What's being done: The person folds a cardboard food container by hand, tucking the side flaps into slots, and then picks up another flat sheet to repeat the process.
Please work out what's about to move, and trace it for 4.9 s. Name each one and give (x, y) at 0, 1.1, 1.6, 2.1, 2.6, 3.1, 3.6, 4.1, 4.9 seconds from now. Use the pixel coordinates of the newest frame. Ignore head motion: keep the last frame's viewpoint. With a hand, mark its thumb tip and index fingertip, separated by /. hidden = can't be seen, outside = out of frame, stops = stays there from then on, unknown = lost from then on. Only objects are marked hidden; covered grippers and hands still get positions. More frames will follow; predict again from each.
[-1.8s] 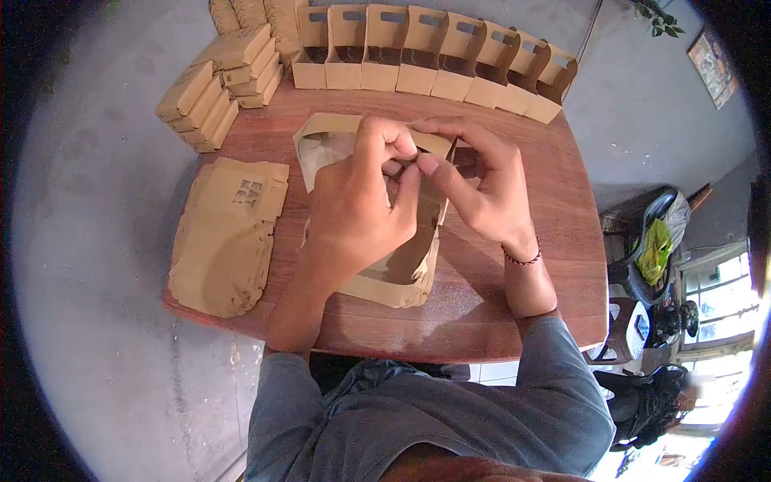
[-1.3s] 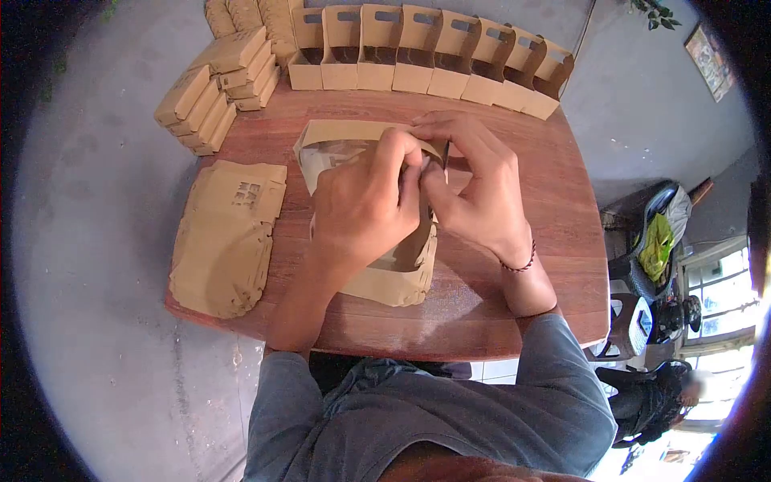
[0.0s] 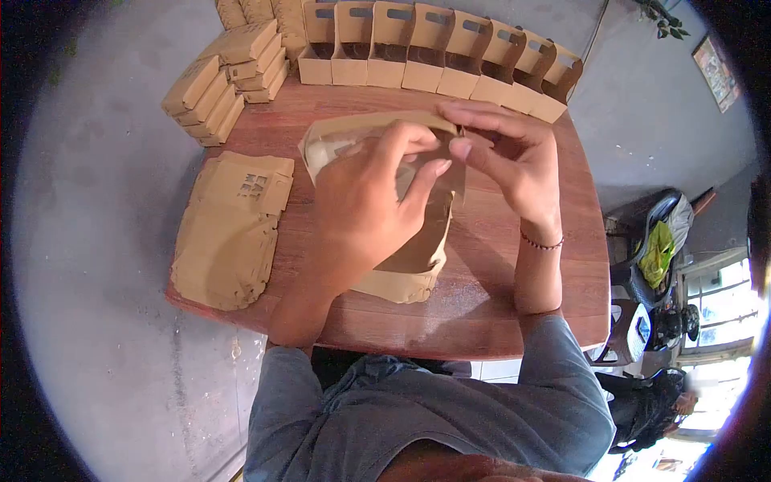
brown cardboard food box: (404, 193) (450, 107) (460, 94) (425, 104) (359, 111) (324, 123) (310, 120) (314, 117) (357, 136)
left hand: (434, 162)/(425, 150) (320, 167)/(328, 58) (294, 148)/(307, 117) (293, 138)/(285, 62) (278, 105)/(270, 70) (263, 96)/(259, 74) (256, 95)/(241, 85) (260, 98)/(236, 87) (387, 173)/(328, 53)
right hand: (458, 147)/(450, 111) (573, 150)/(600, 114) (555, 143)/(587, 115) (502, 179)/(529, 165) (455, 192)/(458, 192) (429, 199)/(427, 193) (431, 188)/(419, 178) (430, 181)/(425, 167) (445, 179)/(499, 81)

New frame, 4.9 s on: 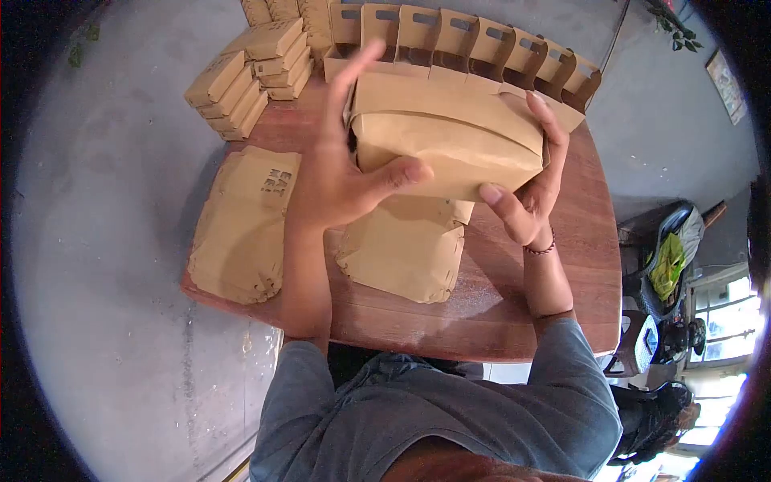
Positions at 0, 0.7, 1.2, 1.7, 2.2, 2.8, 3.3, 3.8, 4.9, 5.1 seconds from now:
brown cardboard food box: (446, 135) (462, 123) (412, 109) (384, 127) (279, 120) (269, 113) stops
left hand: (436, 172)/(377, 54) (422, 103)/(407, 67) (411, 94)/(360, 66) (376, 134)/(315, 80) (432, 265)/(417, 175) (425, 259)/(412, 168) (421, 260)/(407, 164) (432, 273)/(426, 189) (413, 302)/(431, 270) (412, 302)/(431, 270)
right hand: (480, 182)/(532, 93) (489, 142)/(521, 97) (443, 171)/(473, 117) (386, 134)/(393, 121) (299, 137)/(308, 140) (260, 134)/(273, 115) (261, 139)/(273, 105) (459, 170)/(461, 155) (478, 203)/(487, 183) (477, 202)/(485, 182)

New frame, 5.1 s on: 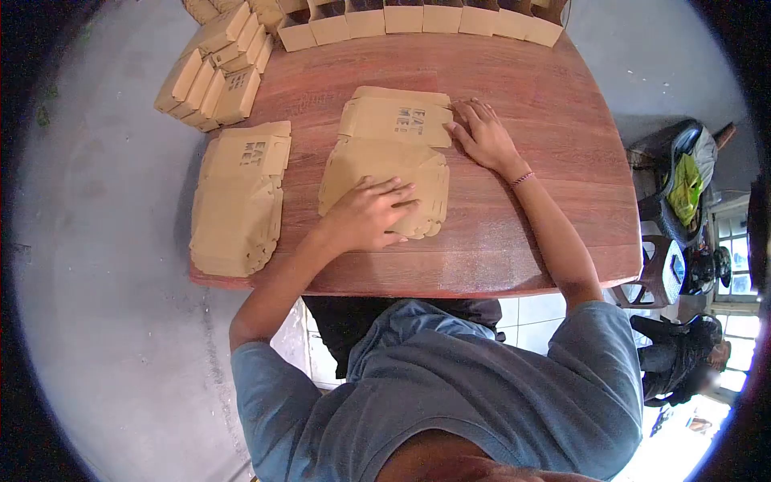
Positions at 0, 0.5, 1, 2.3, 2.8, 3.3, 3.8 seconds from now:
brown cardboard food box blank: (388, 157) (386, 157) (383, 157) (391, 135) (409, 120) (400, 123) (410, 114)
left hand: (400, 239)/(413, 203) (397, 227)/(409, 209) (396, 222)/(396, 212) (314, 114)/(307, 113) (380, 172)/(375, 158) (376, 147)/(372, 147) (391, 152)/(387, 152)
right hand: (452, 125)/(459, 104) (452, 126)/(460, 104) (453, 125)/(460, 106) (455, 128)/(451, 114) (477, 120)/(470, 115) (447, 145)/(453, 132) (431, 148)/(443, 119)

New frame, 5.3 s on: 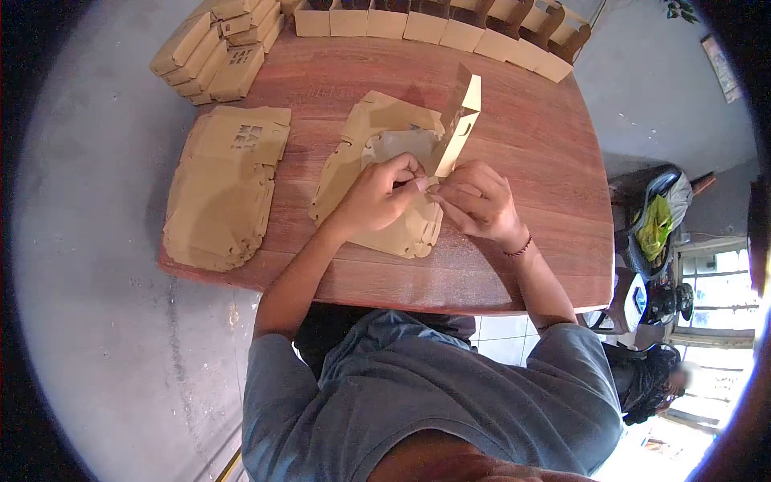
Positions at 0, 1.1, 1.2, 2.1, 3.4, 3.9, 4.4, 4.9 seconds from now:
left hand: (424, 185)/(418, 184) (427, 190)/(428, 186) (429, 191)/(433, 188) (434, 184)/(436, 181) (434, 182)/(432, 175) (430, 185)/(430, 183) (433, 185)/(434, 187) (434, 182)/(427, 177)
right hand: (441, 199)/(441, 192) (437, 195)/(452, 187) (436, 199)/(449, 190) (438, 194)/(448, 185) (447, 197)/(444, 181) (439, 185)/(450, 177) stops

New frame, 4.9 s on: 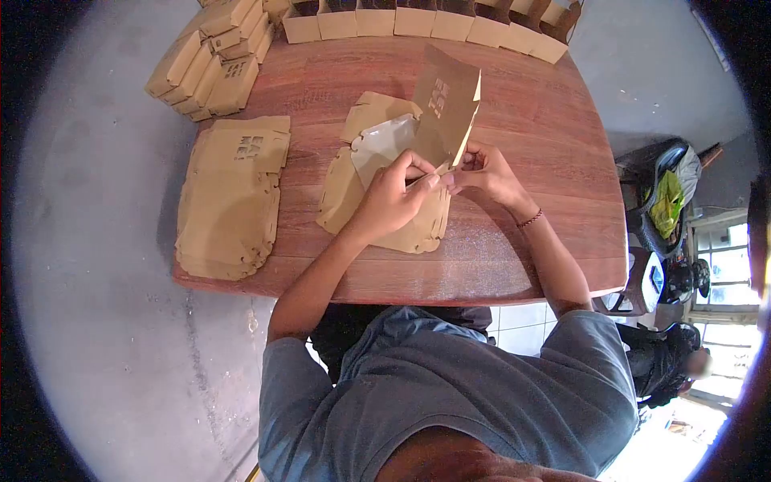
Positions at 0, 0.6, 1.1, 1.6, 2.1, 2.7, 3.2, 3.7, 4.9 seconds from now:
brown cardboard food box blank: (419, 135) (420, 139) (397, 139) (422, 138) (439, 148) (444, 136) (443, 144) (428, 133) (441, 151)
left hand: (434, 175)/(427, 171) (435, 189)/(429, 189) (420, 192)/(423, 171) (426, 189)/(424, 187) (428, 203)/(432, 197) (419, 157)/(374, 103) (433, 166)/(424, 132) (402, 142)/(410, 124) (385, 108)/(417, 91)
right hand: (447, 177)/(455, 168) (436, 193)/(448, 181) (439, 257)/(436, 231) (455, 196)/(449, 178) (450, 203)/(442, 190) (444, 174)/(451, 171) (440, 191)/(434, 178) (434, 168)/(442, 165) (440, 104)/(440, 108)

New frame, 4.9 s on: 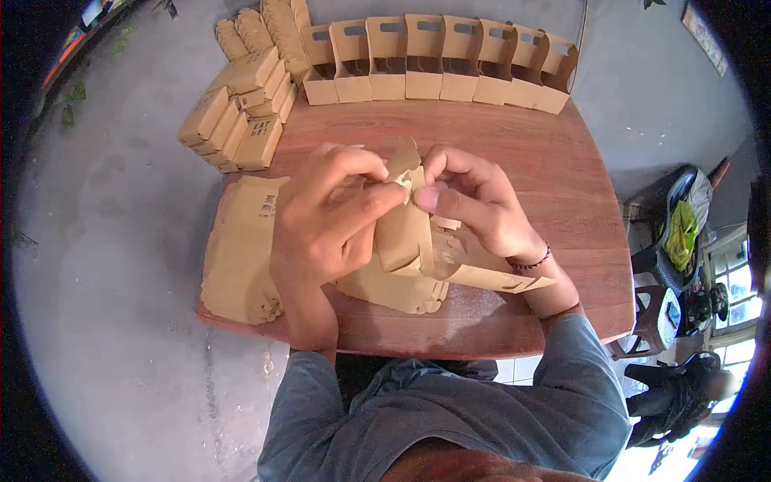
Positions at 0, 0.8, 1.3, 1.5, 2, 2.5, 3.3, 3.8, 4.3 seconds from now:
brown cardboard food box blank: (419, 235) (418, 243) (422, 230) (417, 228) (411, 224) (413, 226) (422, 233) (406, 212) (341, 248)
left hand: (377, 199)/(397, 189) (379, 214)/(401, 199) (380, 202)/(409, 189) (390, 188)/(395, 164) (387, 193)/(368, 196) (391, 194)/(366, 206) (407, 182)/(412, 181) (375, 153)/(373, 158) (225, 138)/(247, 138)
right hand: (419, 196)/(420, 198) (414, 202)/(419, 200) (424, 192)/(437, 174) (422, 201)/(444, 178) (418, 220)/(440, 208) (417, 210)/(421, 191) (422, 213)/(442, 199) (438, 204)/(444, 146) (452, 154)/(448, 111)

